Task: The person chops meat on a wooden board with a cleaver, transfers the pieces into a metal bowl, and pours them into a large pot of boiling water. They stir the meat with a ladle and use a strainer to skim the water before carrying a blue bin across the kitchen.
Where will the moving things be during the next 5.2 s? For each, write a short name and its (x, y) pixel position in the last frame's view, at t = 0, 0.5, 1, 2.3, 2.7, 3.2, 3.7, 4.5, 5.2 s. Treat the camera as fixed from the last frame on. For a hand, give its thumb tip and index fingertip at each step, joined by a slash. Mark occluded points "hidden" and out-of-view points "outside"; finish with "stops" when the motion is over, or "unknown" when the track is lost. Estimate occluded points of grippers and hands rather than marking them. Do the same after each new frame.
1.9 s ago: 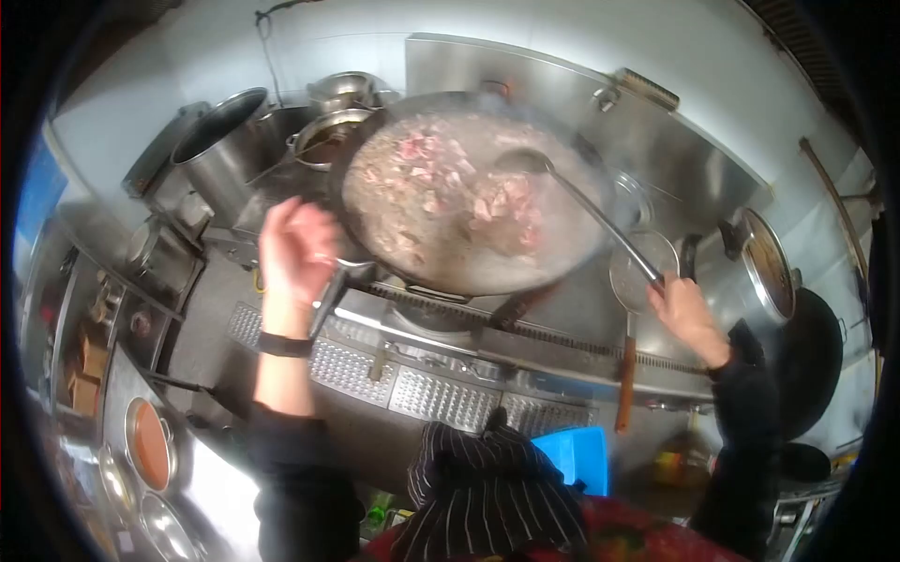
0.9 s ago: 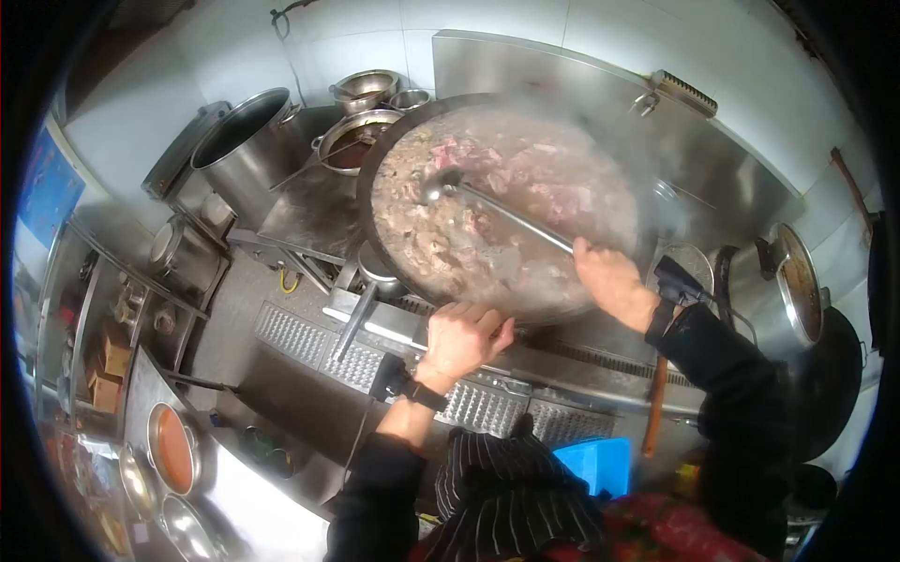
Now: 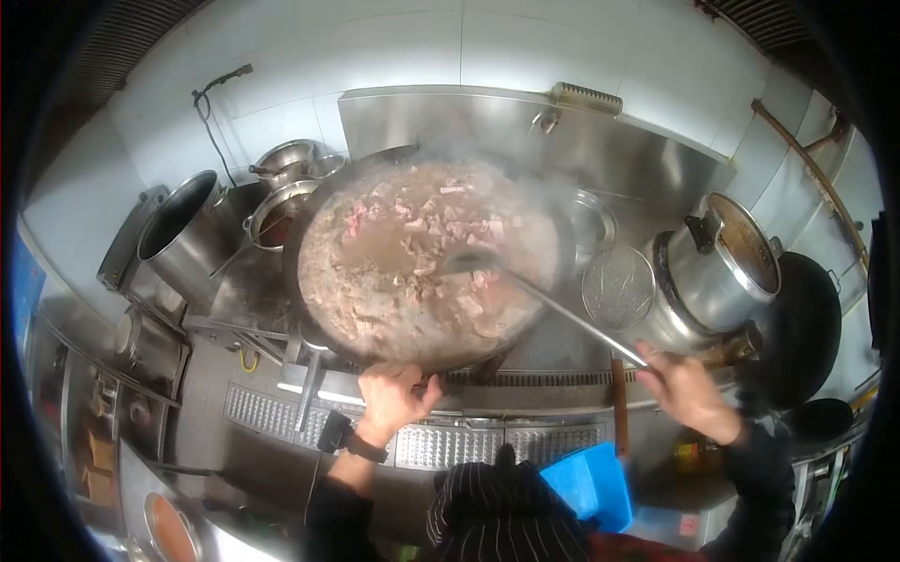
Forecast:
long steel ladle: (558, 308) (442, 232) (488, 261) (580, 345) (481, 312) (440, 257) (450, 253) (425, 231) (549, 264)
large black wok of meat: (429, 259) (413, 258) (414, 256) (425, 266) (418, 268) (406, 267) (416, 268) (409, 269) (421, 267)
right hand: (646, 376)/(645, 337) (493, 265)/(490, 246) (550, 297)/(553, 296) (688, 406)/(681, 362) (526, 356)/(518, 322) (468, 288)/(470, 287) (481, 272)/(484, 273) (501, 276)/(504, 261) (637, 309)/(639, 298)

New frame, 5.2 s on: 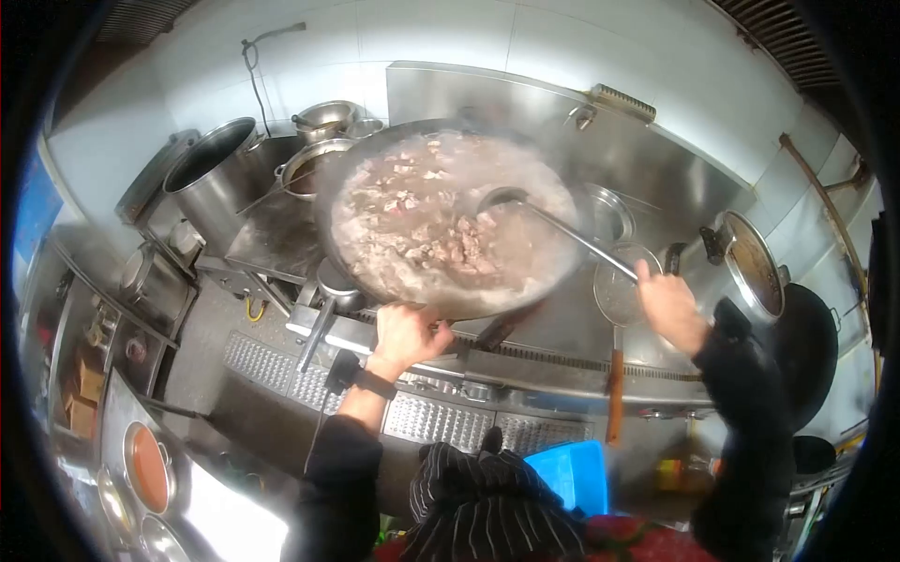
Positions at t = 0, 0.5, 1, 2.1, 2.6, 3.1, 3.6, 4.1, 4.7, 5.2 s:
long steel ladle: (570, 233) (486, 240) (419, 226) (544, 331) (637, 361) (593, 301) (515, 315) (613, 312) (653, 305) (617, 237)
large black wok of meat: (451, 219) (445, 219) (436, 217) (476, 218) (485, 222) (470, 218) (458, 219) (488, 221) (500, 219) (500, 222)
right hand: (646, 288)/(649, 278) (547, 286)/(566, 310) (487, 289)/(498, 307) (624, 418)/(596, 428) (646, 424)/(641, 423) (648, 384)/(648, 387) (603, 374)/(615, 386) (675, 406)/(646, 404) (660, 376)/(663, 369) (622, 253)/(621, 255)

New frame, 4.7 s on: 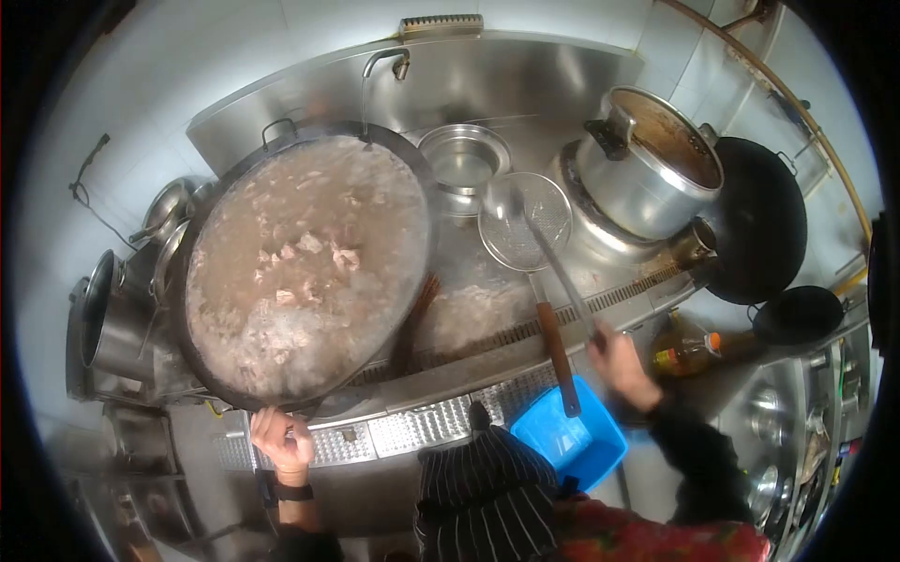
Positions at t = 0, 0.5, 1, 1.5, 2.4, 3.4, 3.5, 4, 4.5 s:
long steel ladle: (551, 257) (482, 183) (528, 215) (408, 218) (280, 260) (343, 258) (330, 229) (291, 255) (328, 289)
large black wok of meat: (307, 267) (316, 262) (318, 263) (276, 279) (243, 313) (251, 310) (249, 303) (245, 303) (259, 299)
right hand: (594, 340)/(595, 328) (496, 199)/(496, 201) (573, 269)/(572, 268) (542, 273)/(533, 235) (335, 294)/(342, 290) (437, 308)/(438, 284) (408, 276)/(409, 256) (332, 269)/(336, 277) (394, 309)/(393, 320)

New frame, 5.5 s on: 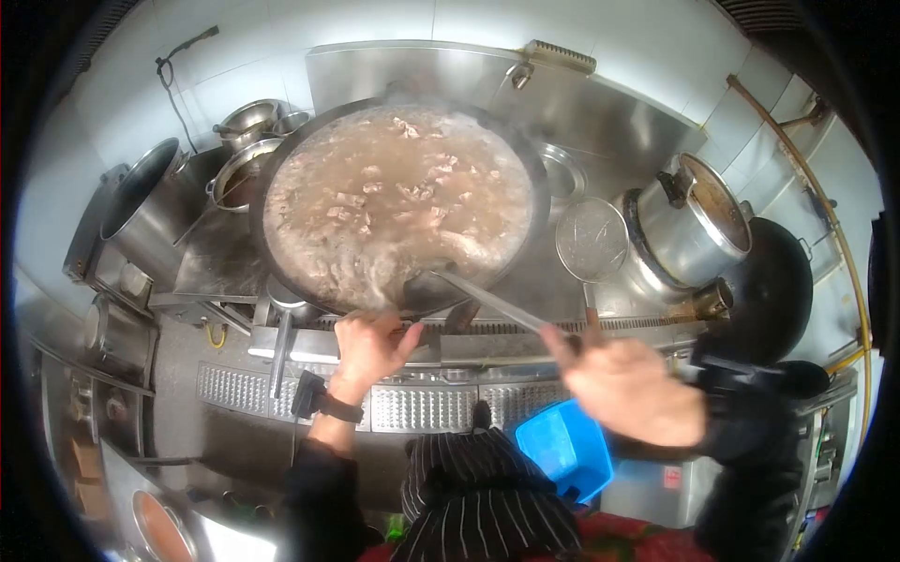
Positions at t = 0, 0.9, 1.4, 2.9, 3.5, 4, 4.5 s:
long steel ladle: (485, 298) (382, 213) (468, 204) (460, 195) (450, 132) (503, 130) (639, 125)
right hand: (592, 370)/(564, 326) (396, 240)/(398, 236) (510, 230)/(498, 220) (481, 222)/(482, 229) (493, 164)/(492, 158) (550, 170)/(541, 146) (649, 172)/(646, 173)

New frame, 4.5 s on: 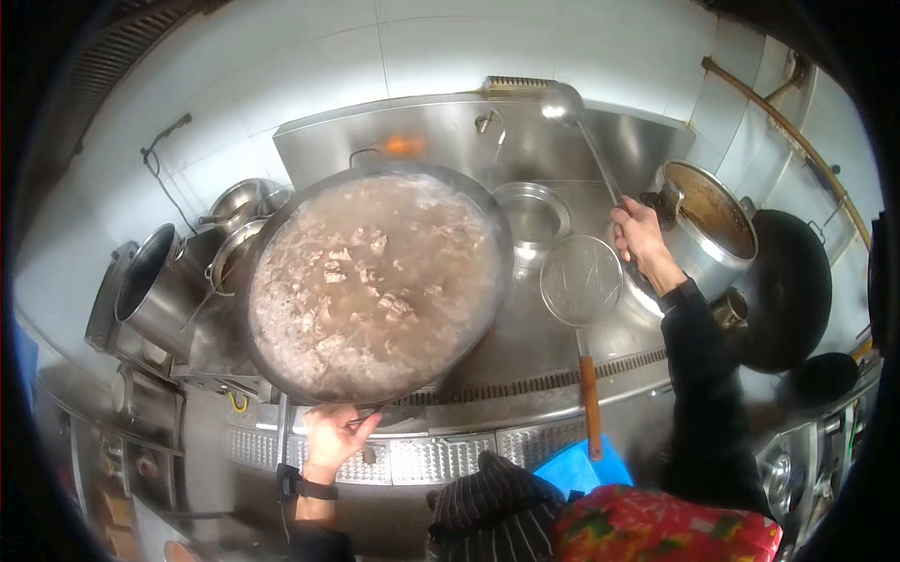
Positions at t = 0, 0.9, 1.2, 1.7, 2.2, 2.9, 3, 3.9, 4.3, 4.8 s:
long steel ladle: (595, 156) (561, 228) (542, 240) (578, 253) (599, 339) (591, 356) (593, 359) (565, 252) (548, 236) (598, 271)
wire strainer with wooden handle: (582, 333) (582, 333) (582, 333) (582, 333) (582, 333) (594, 341) (597, 342) (592, 346) (619, 348) (597, 338)
large black wok of meat: (374, 284) (378, 283) (378, 281) (383, 286) (386, 280) (401, 278) stops
left hand: (377, 417)/(353, 427) (377, 419)/(351, 428) (379, 419)/(354, 429) (373, 422)/(350, 428) (378, 415)/(369, 402) (563, 397)/(573, 405) (569, 396)/(577, 402) (570, 304)/(570, 302) (542, 243)/(543, 246) (566, 298)/(571, 290)
right hand: (614, 209)/(612, 211) (585, 280)/(588, 280) (546, 255)/(544, 257) (598, 307)/(593, 304) (595, 399)/(595, 398) (594, 458)/(591, 450) (601, 472)/(598, 463) (599, 438)/(598, 436) (639, 436)/(635, 437) (636, 440)/(631, 441)

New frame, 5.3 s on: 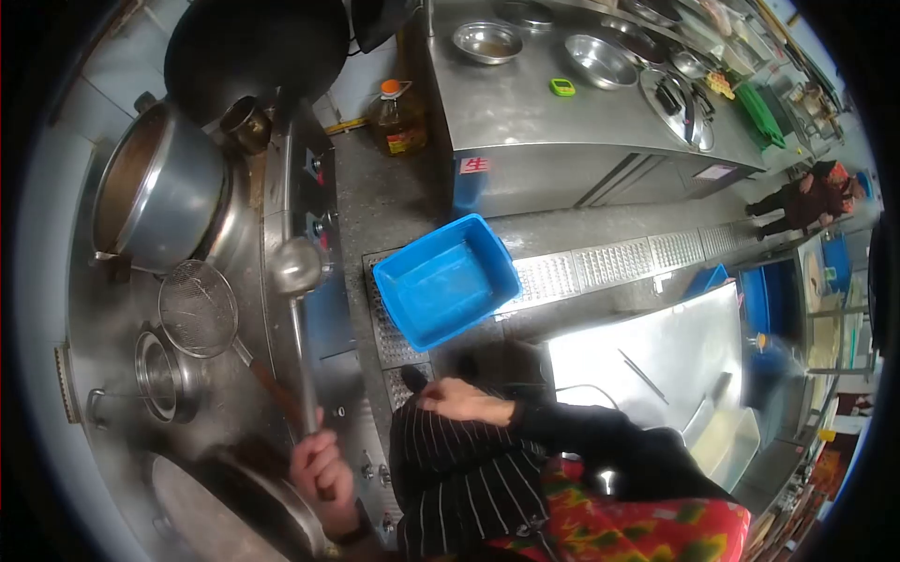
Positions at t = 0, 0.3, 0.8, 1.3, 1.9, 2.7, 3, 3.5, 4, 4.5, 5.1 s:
long steel ladle: (304, 358) (357, 321) (162, 362) (159, 374) (185, 390) (286, 335) (165, 405) (154, 388) (158, 403) (318, 360) (234, 372)
left hand: (305, 442)/(320, 413) (373, 390)/(370, 378) (208, 378)/(202, 374) (165, 379)/(166, 380) (202, 462)/(205, 427) (339, 411)/(313, 390) (211, 413)/(208, 410) (161, 394)/(163, 395) (185, 464)/(182, 434) (349, 433)/(336, 409) (280, 407)/(277, 410)
right hand: (422, 403)/(423, 397) (465, 388)/(463, 384) (459, 393)/(459, 394) (450, 382)/(454, 388) (477, 381)/(474, 383) (525, 381)/(520, 384) (517, 374)/(516, 382) (519, 344)/(519, 351) (484, 350)/(484, 358) (531, 371)/(525, 374) (528, 369)/(524, 375)

